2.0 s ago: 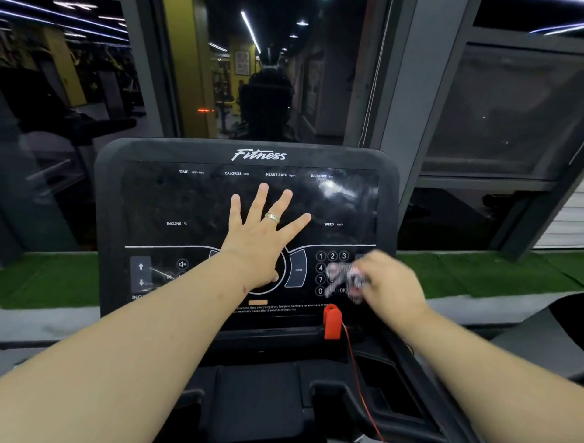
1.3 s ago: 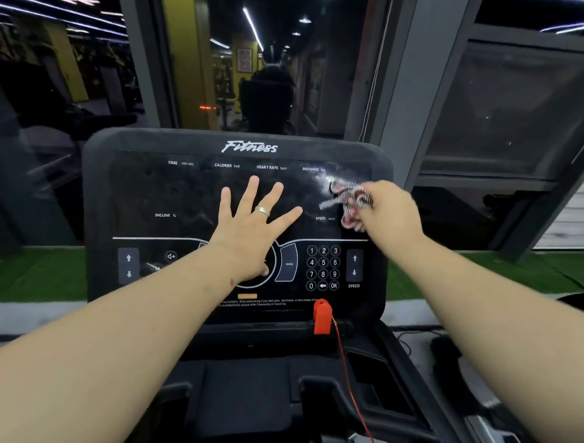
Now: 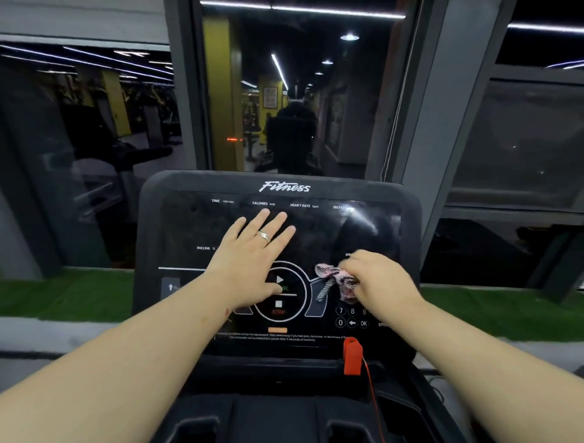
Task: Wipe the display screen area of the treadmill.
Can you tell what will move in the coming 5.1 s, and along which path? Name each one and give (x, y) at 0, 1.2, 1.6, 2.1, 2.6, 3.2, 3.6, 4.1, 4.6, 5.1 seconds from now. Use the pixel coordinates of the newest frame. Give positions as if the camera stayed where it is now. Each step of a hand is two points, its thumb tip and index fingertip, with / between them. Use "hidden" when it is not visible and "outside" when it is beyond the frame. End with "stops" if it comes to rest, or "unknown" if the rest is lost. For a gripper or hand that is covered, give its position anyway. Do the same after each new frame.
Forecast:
pink cloth with striped edging: (338, 280) (325, 236) (252, 323) (279, 272) (273, 262) (255, 264) (257, 238) (248, 245) (268, 244) (278, 243)
left hand: (286, 285)/(292, 220) (227, 270)/(243, 205) (226, 270)/(242, 207) (238, 274)/(263, 232) (247, 228)/(249, 240) (259, 248)/(259, 249) (250, 234)/(264, 241) (239, 219)/(262, 223) (248, 242)/(262, 226) (255, 248)/(267, 236)
right hand: (362, 290)/(343, 277) (336, 245)/(333, 246) (274, 325)/(263, 317) (286, 264)/(273, 265) (284, 266)/(282, 236) (285, 246)/(263, 204) (288, 199)/(268, 178) (283, 262)/(253, 259) (272, 239)/(274, 231) (296, 216)/(292, 225)

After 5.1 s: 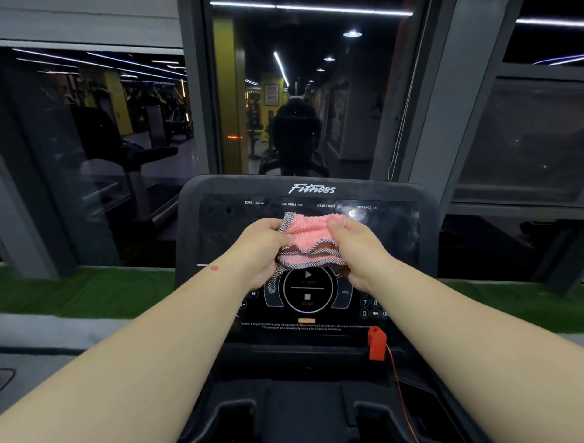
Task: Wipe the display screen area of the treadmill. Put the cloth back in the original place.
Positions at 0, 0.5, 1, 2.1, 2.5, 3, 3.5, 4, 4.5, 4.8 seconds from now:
pink cloth with striped edging: (310, 240) (308, 245) (307, 245) (309, 247) (310, 260) (320, 336) outside hidden hidden hidden
left hand: (290, 246)/(301, 235) (276, 217)/(288, 226) (282, 207)/(294, 222) (278, 212)/(274, 239) (278, 224)/(275, 251) (274, 290)/(272, 327) outside unknown
right hand: (327, 216)/(321, 224) (332, 223)/(318, 231) (329, 215)/(338, 210) (337, 205)/(336, 226) (346, 229)/(338, 229) (357, 284)/(356, 291) outside unknown

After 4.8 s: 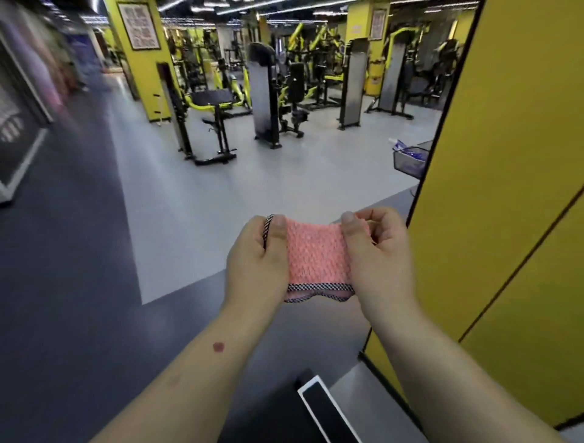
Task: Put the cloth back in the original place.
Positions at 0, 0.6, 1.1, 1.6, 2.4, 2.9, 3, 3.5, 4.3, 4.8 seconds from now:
pink cloth with striped edging: (318, 258) (210, 179) (224, 134) (234, 150) (301, 135) (327, 140) (327, 142) (341, 155) (395, 184) (404, 198)
left hand: (277, 213)/(284, 237) (171, 151)/(178, 171) (196, 113)/(203, 127) (217, 134)/(222, 142) (297, 123)/(297, 129) (336, 128)/(333, 136) (337, 130)/(333, 137) (354, 139)/(353, 149) (413, 174)/(414, 179) (417, 189)/(412, 189)
right hand: (348, 211)/(352, 218) (219, 163)/(228, 154) (235, 121)/(239, 114) (242, 140)/(244, 135) (308, 130)/(310, 127) (331, 136)/(331, 133) (330, 138)/(330, 135) (342, 151)/(342, 148) (400, 180)/(395, 175) (408, 201)/(407, 198)

